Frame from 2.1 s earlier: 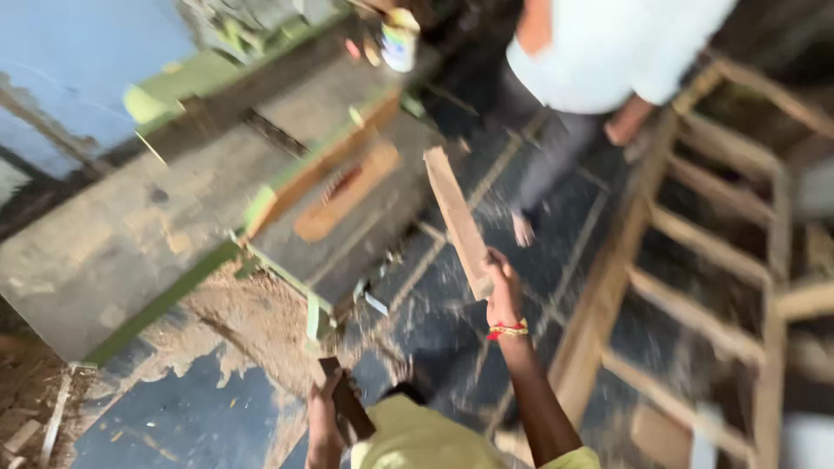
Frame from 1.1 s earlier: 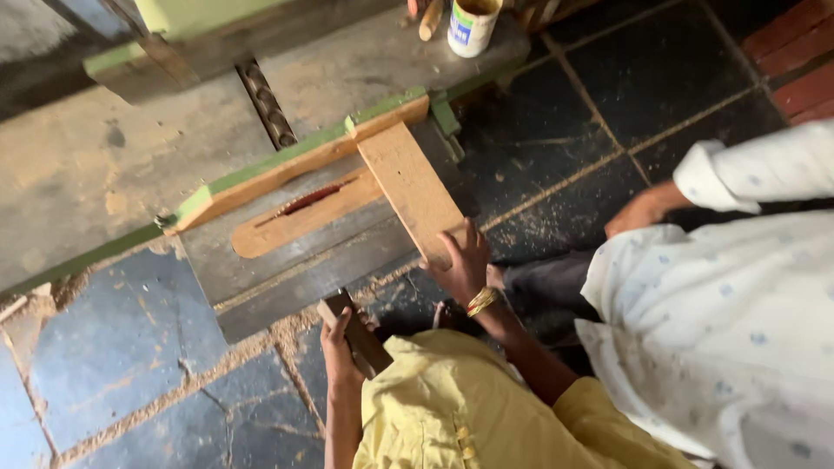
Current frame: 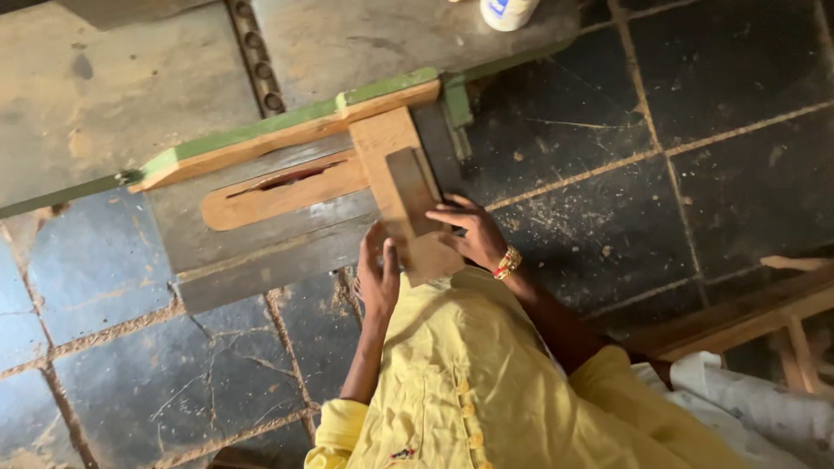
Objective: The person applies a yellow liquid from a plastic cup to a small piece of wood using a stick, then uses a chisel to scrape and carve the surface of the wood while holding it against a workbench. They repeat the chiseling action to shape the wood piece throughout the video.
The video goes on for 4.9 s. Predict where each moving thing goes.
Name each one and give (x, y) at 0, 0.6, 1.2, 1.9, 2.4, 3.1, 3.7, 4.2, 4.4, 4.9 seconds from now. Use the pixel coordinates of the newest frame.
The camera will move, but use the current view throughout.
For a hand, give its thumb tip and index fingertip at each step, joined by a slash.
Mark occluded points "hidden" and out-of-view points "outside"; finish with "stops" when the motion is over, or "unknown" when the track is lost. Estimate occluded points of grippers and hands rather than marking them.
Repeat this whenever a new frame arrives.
light wooden plank: (405, 195) (417, 184) stops
dark sharpening stone: (414, 191) (402, 205) (421, 162) stops
yellow-stained plastic cup: (508, 9) (508, 9) (503, 2) (355, 181) (295, 228) (281, 214) stops
wide chisel with pale wooden handle: outside outside outside outside outside outside (523, 26) (499, 182) (486, 204) (510, 210)
left hand: (390, 243)/(377, 223) (425, 232)/(383, 207) (411, 228)/(366, 212) (399, 212)/(315, 200) (326, 222)/(267, 240) (341, 264)/(278, 293) (381, 244)/(340, 243) (442, 164)/(426, 132) (427, 161)/(431, 140) (453, 164)/(472, 156)
right hand: (435, 238)/(430, 213) (489, 89)/(495, 69) (484, 28)/outside (378, 226)/(345, 134) (415, 197)/(418, 123) outside/(463, 2) (502, 125)/(492, 90) (476, 219)/(475, 197) (478, 233)/(474, 210) (492, 199)/(479, 206)

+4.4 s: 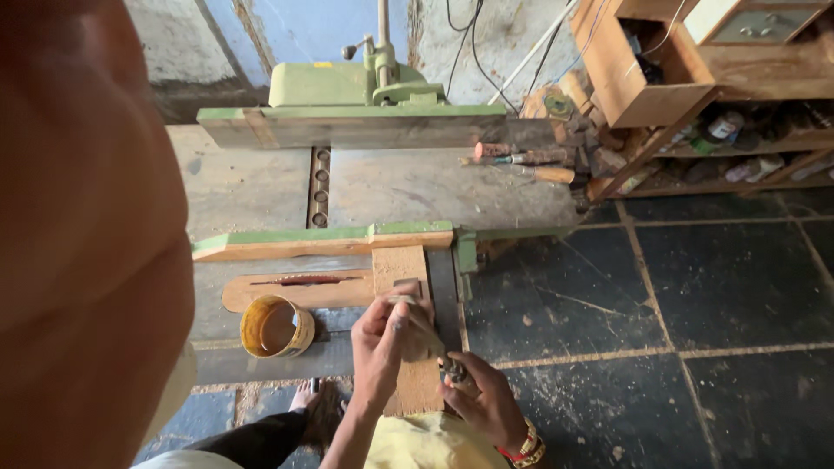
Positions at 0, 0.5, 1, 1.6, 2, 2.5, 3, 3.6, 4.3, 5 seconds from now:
wide chisel with pale wooden handle: (440, 354) (454, 362) (454, 367) (484, 363) (480, 360) (436, 320) (303, 271) (377, 263) (481, 294) (494, 295)
left hand: (405, 307)/(414, 292) (419, 313)/(439, 311) (409, 301)/(418, 306) (343, 295)/(362, 283) (341, 303)/(360, 294) (346, 337)/(361, 328) (314, 365)/(328, 354) (330, 362)/(332, 348) (444, 337)/(434, 308) (441, 338)/(436, 313)
right hand: (442, 386)/(444, 363) (457, 354)/(446, 358) (467, 351)/(452, 349) (486, 330)/(480, 346) (482, 331)/(475, 348) (431, 318)/(425, 306) (290, 291)/(297, 290) (361, 267)/(374, 269) (460, 299)/(453, 293) (464, 318)/(456, 302)

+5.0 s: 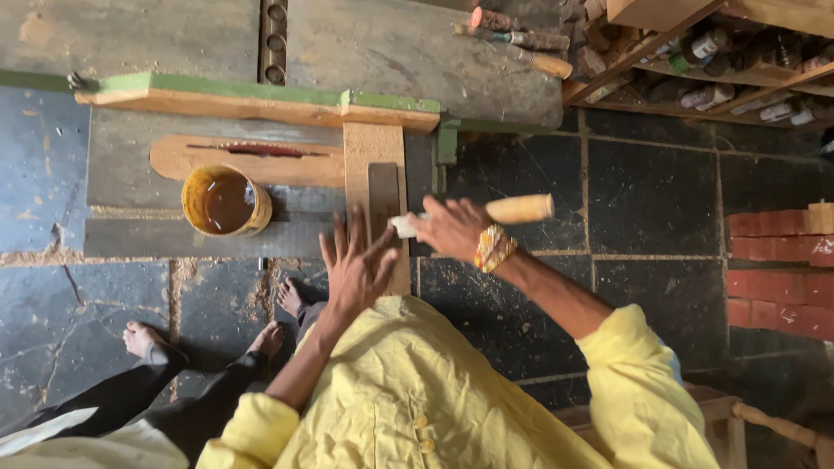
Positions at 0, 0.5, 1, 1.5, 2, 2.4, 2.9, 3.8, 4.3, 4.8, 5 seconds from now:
wide chisel with pale wooden handle: (469, 218) (470, 229) (471, 217) (464, 193) (462, 184) (457, 188) (450, 170) (467, 202) (474, 234) (472, 245) (467, 180)
left hand: (396, 252)/(390, 223) (399, 258)/(392, 229) (402, 254)/(395, 226) (397, 236)/(389, 209) (390, 218)/(388, 198) (385, 222)/(385, 206) (378, 212)/(376, 196) (389, 222)/(377, 195) (399, 248)/(398, 234) (399, 257)/(397, 241) (396, 214)/(393, 200)
right hand: (421, 232)/(413, 213) (425, 238)/(420, 219) (426, 234)/(418, 212) (415, 208)/(421, 197) (412, 203)/(406, 189) (407, 203)/(410, 193) (405, 193)/(399, 182) (416, 216)/(412, 200) (425, 236)/(416, 220) (425, 243)/(419, 227) (418, 197)/(416, 188)

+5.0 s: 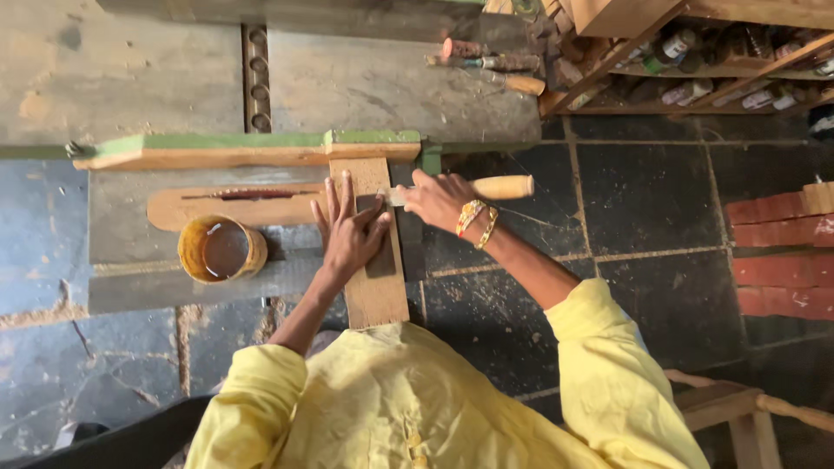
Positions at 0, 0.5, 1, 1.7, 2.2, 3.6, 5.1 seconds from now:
wide chisel with pale wooden handle: (456, 191) (463, 227) (462, 254) (448, 200) (464, 246) (449, 207) (294, 198)
left hand: (390, 229)/(387, 216) (391, 243)/(384, 221) (387, 270)/(382, 247) (377, 236)/(373, 218) (391, 263)/(391, 246) (384, 242)/(376, 216) (286, 342)/(266, 326)
right hand: (410, 212)/(407, 203) (415, 241)/(409, 228) (411, 257)/(405, 241) (401, 220)/(393, 207) (423, 253)/(408, 235) (405, 228)/(395, 215) (266, 221)/(270, 217)

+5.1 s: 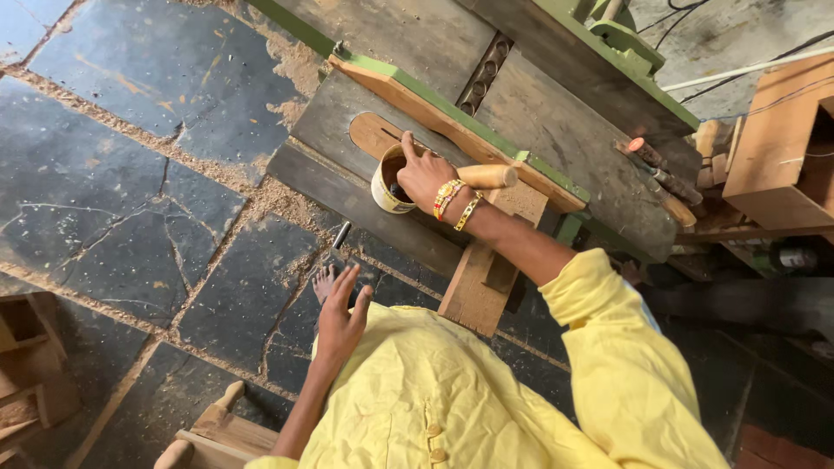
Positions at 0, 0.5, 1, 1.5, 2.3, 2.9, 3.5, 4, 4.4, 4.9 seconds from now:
wide chisel with pale wooden handle: (450, 179) (517, 235) (588, 299) (559, 312) (578, 261) (574, 305) (575, 262) (573, 269) (579, 271) (572, 285)
left hand: (369, 290)/(356, 265) (402, 274)/(395, 245) (484, 268)/(508, 251) (477, 303)/(488, 283) (495, 269)/(500, 249) (532, 285)/(540, 245) (557, 231)/(567, 219) (557, 239)/(564, 251) (566, 238)/(573, 247) (556, 247)/(561, 256)
right hand: (415, 182)/(418, 181) (481, 239)/(473, 209) (550, 294)/(543, 275) (520, 308)/(512, 291) (534, 260)/(539, 254) (525, 293)/(528, 286) (543, 264)/(543, 265) (544, 274)/(549, 267) (545, 279)/(549, 272) (540, 277)/(544, 272)

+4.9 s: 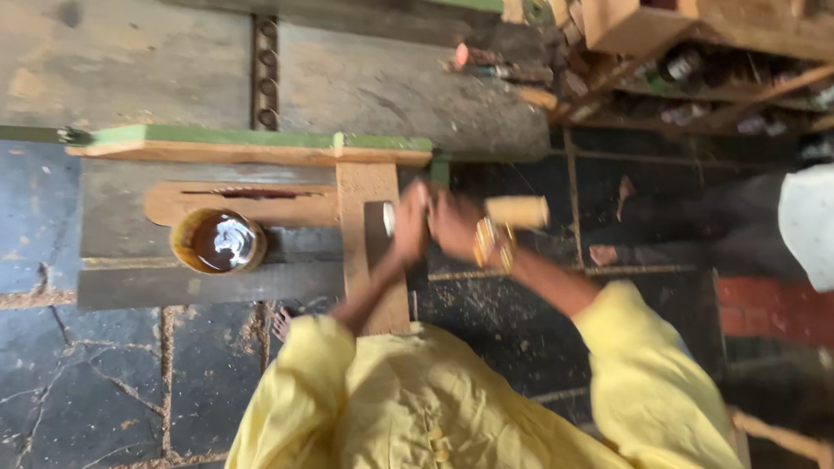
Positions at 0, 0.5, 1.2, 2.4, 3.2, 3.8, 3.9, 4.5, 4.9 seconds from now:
wide chisel with pale wooden handle: (465, 215) (472, 243) (451, 205) (462, 228) (471, 237) (463, 196) (466, 228) (463, 259) (460, 267)
left hand: (421, 193)/(439, 194) (429, 213)/(446, 215) (412, 190)/(432, 198) (420, 204)/(439, 213) (423, 202)/(445, 217) (420, 175)/(441, 191) (419, 196)/(441, 210) (413, 232)/(435, 238) (407, 225)/(431, 230)
right hand: (438, 221)/(440, 213) (454, 248)/(451, 240) (436, 230)/(436, 223) (442, 245)/(442, 228) (450, 252)/(451, 248) (438, 215)/(438, 198) (443, 238)/(440, 217) (443, 270)/(433, 245) (436, 261)/(434, 239)

